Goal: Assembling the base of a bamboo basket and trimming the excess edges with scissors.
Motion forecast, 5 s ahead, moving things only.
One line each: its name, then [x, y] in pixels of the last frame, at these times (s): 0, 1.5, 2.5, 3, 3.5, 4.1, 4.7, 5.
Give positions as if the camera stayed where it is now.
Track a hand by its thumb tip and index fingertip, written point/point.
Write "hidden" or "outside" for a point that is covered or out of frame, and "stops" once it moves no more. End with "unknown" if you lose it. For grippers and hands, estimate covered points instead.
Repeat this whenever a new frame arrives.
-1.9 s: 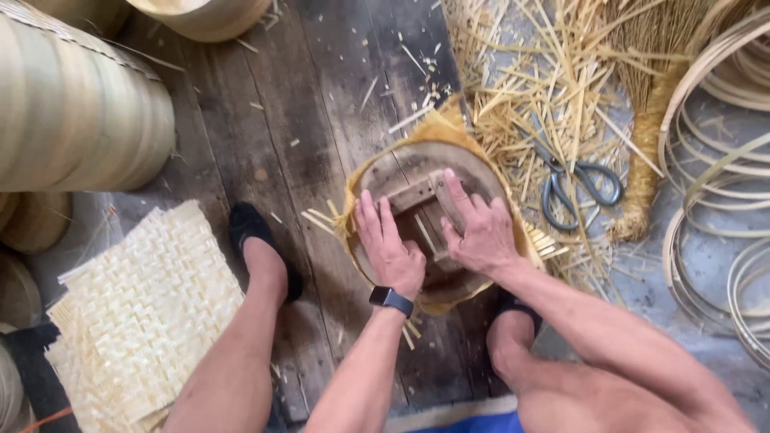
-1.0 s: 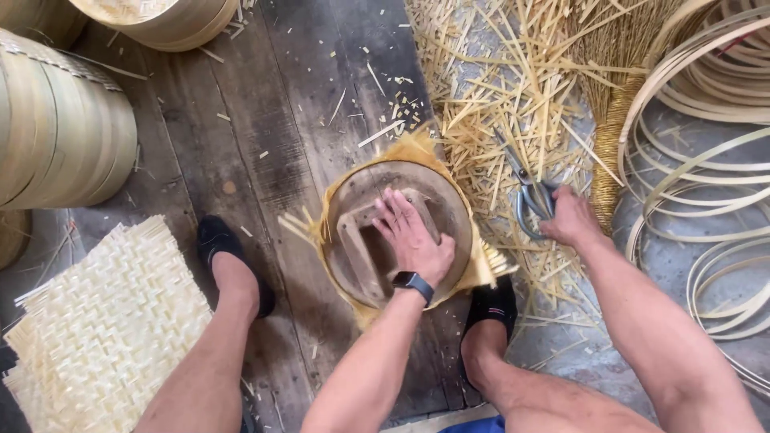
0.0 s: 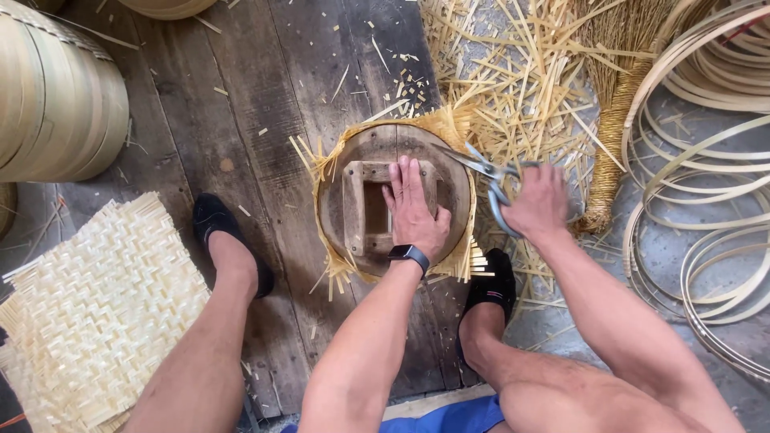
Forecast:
metal scissors: [493, 177] [477, 159] [475, 159] [469, 156] [489, 165] [602, 263] [583, 63] [546, 182]
round woven basket base with rim: [415, 123] [395, 128] [389, 138] [387, 139] [386, 141] [388, 140] [384, 146] [387, 139]
left hand: [440, 208]/[410, 159] [448, 205]/[389, 174] [431, 256]/[408, 192] [415, 272]/[414, 207] [434, 213]/[365, 179] [440, 211]/[371, 179] [436, 217]/[369, 185] [441, 213]/[372, 179]
right hand: [491, 190]/[524, 176] [479, 177]/[505, 148] [480, 170]/[501, 142] [490, 174]/[499, 149] [484, 185]/[508, 176] [619, 285]/[620, 263] [551, 55]/[565, 71] [540, 209]/[539, 206]

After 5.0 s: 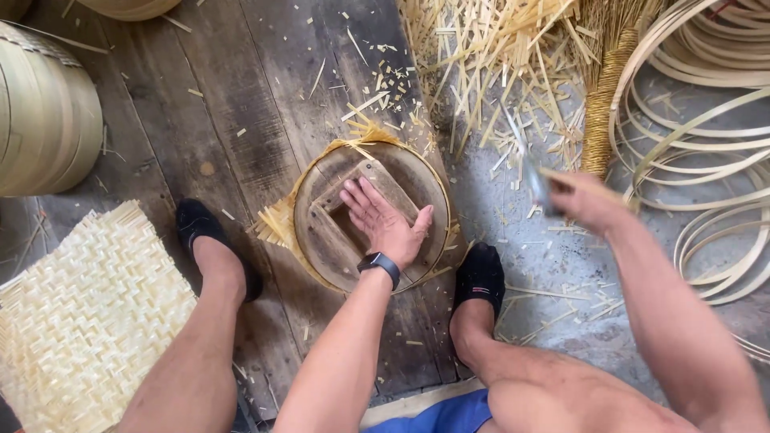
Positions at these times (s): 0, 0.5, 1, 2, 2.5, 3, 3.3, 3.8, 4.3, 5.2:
round wooden mold with handle: [371, 216] [418, 223] [418, 223] [370, 214] [372, 214] [370, 216] [369, 216] [372, 213] stops
metal scissors: [532, 174] [523, 177] [565, 202] [470, 170] [469, 166] [463, 168] [461, 159] [455, 156] [462, 157] [436, 145]
round woven basket base with rim: [369, 138] [375, 133] [375, 133] [364, 140] [352, 140] [352, 140] [364, 135] [373, 133] [368, 130] [366, 133]
left hand: [430, 209]/[358, 180] [508, 171]/[462, 141] outside [423, 225]/[373, 173] [414, 246]/[394, 183] [399, 260]/[407, 199] [390, 264]/[407, 212] [429, 227]/[379, 185] [419, 251]/[392, 191] [393, 271]/[399, 211]
right hand: [530, 200]/[531, 196] [533, 222]/[531, 178] [542, 241]/[554, 201] [486, 174]/[497, 166] [480, 168]/[494, 152] [470, 169]/[490, 149] [485, 160]/[497, 163] [483, 155]/[492, 154] [480, 152]/[494, 150] [459, 156]/[470, 135]

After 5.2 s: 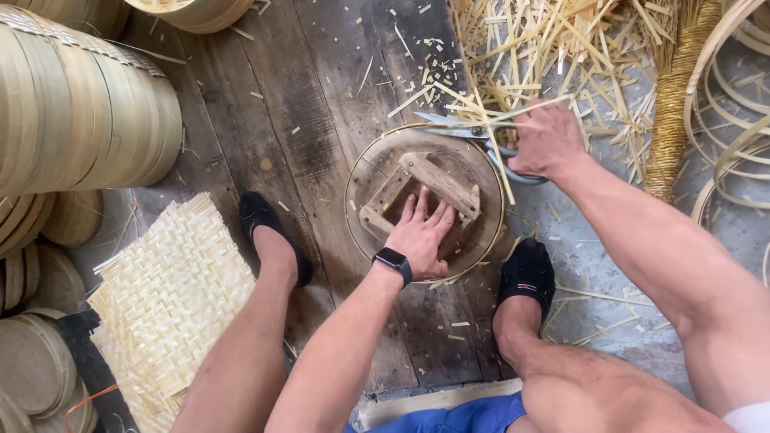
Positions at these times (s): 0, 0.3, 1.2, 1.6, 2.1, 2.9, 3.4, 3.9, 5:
round wooden mold with handle: [425, 202] [424, 208] [434, 208] [434, 208] [434, 208] [444, 184] [437, 183] [493, 183] [508, 199]
metal scissors: [491, 138] [545, 145] [597, 154] stops
round woven basket base with rim: [419, 126] [426, 130] [490, 152] [437, 130] [426, 131] [441, 107] [430, 99] [425, 158] outside
left hand: [440, 265]/[449, 206] [430, 267]/[449, 220] [481, 142]/[468, 139] [383, 147]/[378, 153] [356, 183]/[351, 188] [425, 257]/[420, 258] [381, 229]/[375, 230] [382, 207]/[370, 179] [276, 257]/[255, 221]
right hand: [516, 150]/[529, 127] [563, 156]/[582, 159] [507, 196]/[512, 198] [502, 218]/[509, 215] [502, 223]/[507, 216] [520, 207]/[525, 204] [476, 201]/[488, 175] [527, 195]/[512, 171] [585, 196]/[527, 170]

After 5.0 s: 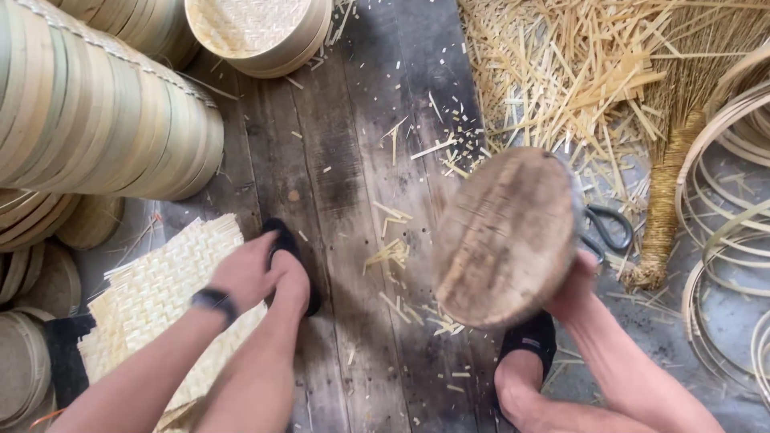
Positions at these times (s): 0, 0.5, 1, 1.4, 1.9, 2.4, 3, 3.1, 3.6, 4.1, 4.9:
round wooden mold with handle: [505, 237] [469, 242] [447, 234] [430, 237] [437, 234] [453, 299] [453, 299] [453, 299] [453, 299] hidden hidden
square woven bamboo mat: [162, 295] [182, 316] [133, 294] [172, 336] [99, 304] [367, 188] [446, 228] [444, 226] [508, 243] [447, 226] [440, 224]
left hand: [284, 267]/[271, 231] [285, 311]/[233, 290] [267, 328]/[217, 317] [272, 296]/[216, 294] [269, 255]/[212, 267] [263, 247]/[264, 239] [379, 257]/[371, 252] [377, 255]/[369, 253] [473, 325]/[472, 316] [381, 254]/[367, 253] [380, 246]/[325, 222]
right hand: [569, 244]/[521, 219] [552, 233]/[513, 218] [525, 260]/[496, 250] [497, 273]/[470, 292] [505, 271]/[478, 292] [569, 242]/[541, 215] [527, 233]/[541, 220] [501, 237]/[531, 211] [452, 283]/[448, 247] [451, 280]/[446, 241] outside

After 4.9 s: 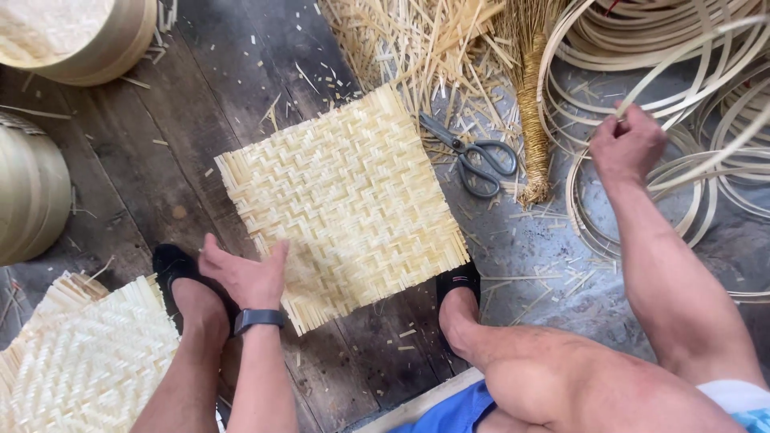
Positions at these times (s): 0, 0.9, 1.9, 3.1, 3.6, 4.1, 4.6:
thin bamboo hoop: [698, 102] [446, 368] [321, 228] [332, 195] [339, 195] [344, 199] [343, 201]
left hand: [279, 242]/[207, 234] [212, 264]/[317, 323] [143, 254]/[198, 241] [264, 236]/[250, 226] [267, 234]/[257, 231] [272, 232]/[269, 231] [273, 238]/[268, 236]
right hand: [612, 120]/[615, 106] [334, 307]/[382, 258] [434, 107]/[411, 140] [406, 163]/[400, 139] [411, 167]/[413, 157] [413, 170]/[418, 161] [412, 175]/[417, 164]

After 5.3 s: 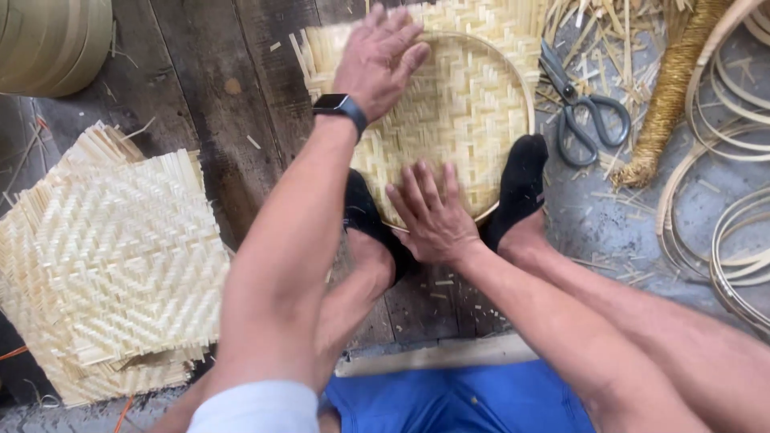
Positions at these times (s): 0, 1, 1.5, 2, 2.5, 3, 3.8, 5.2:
metal scissors: [582, 113] [582, 113] [582, 113] [582, 113] [582, 113] [582, 113] [582, 113] [528, 127]
square woven bamboo mat: [431, 120] [423, 131] [426, 144] [425, 144] [421, 143] [409, 91] [420, 107] [435, 48]
thin bamboo hoop: [439, 132] [424, 126] [427, 141] [426, 142] [421, 142] [409, 91] [420, 107] [418, 142]
left hand: [425, 50]/[416, 24] [415, 24]/[404, 50] [419, 35]/[404, 58] [412, 37]/[404, 58] [362, 49]/[356, 82] [266, 85]/[285, 99] [283, 111]/[310, 101] [470, 161]/[443, 100]
right hand: [395, 238]/[389, 185] outside/[448, 15] [481, 40]/[481, 76] [478, 45]/[478, 79] [479, 48]/[479, 84] outside [555, 70]/[523, 90] [522, 155]/[549, 131]

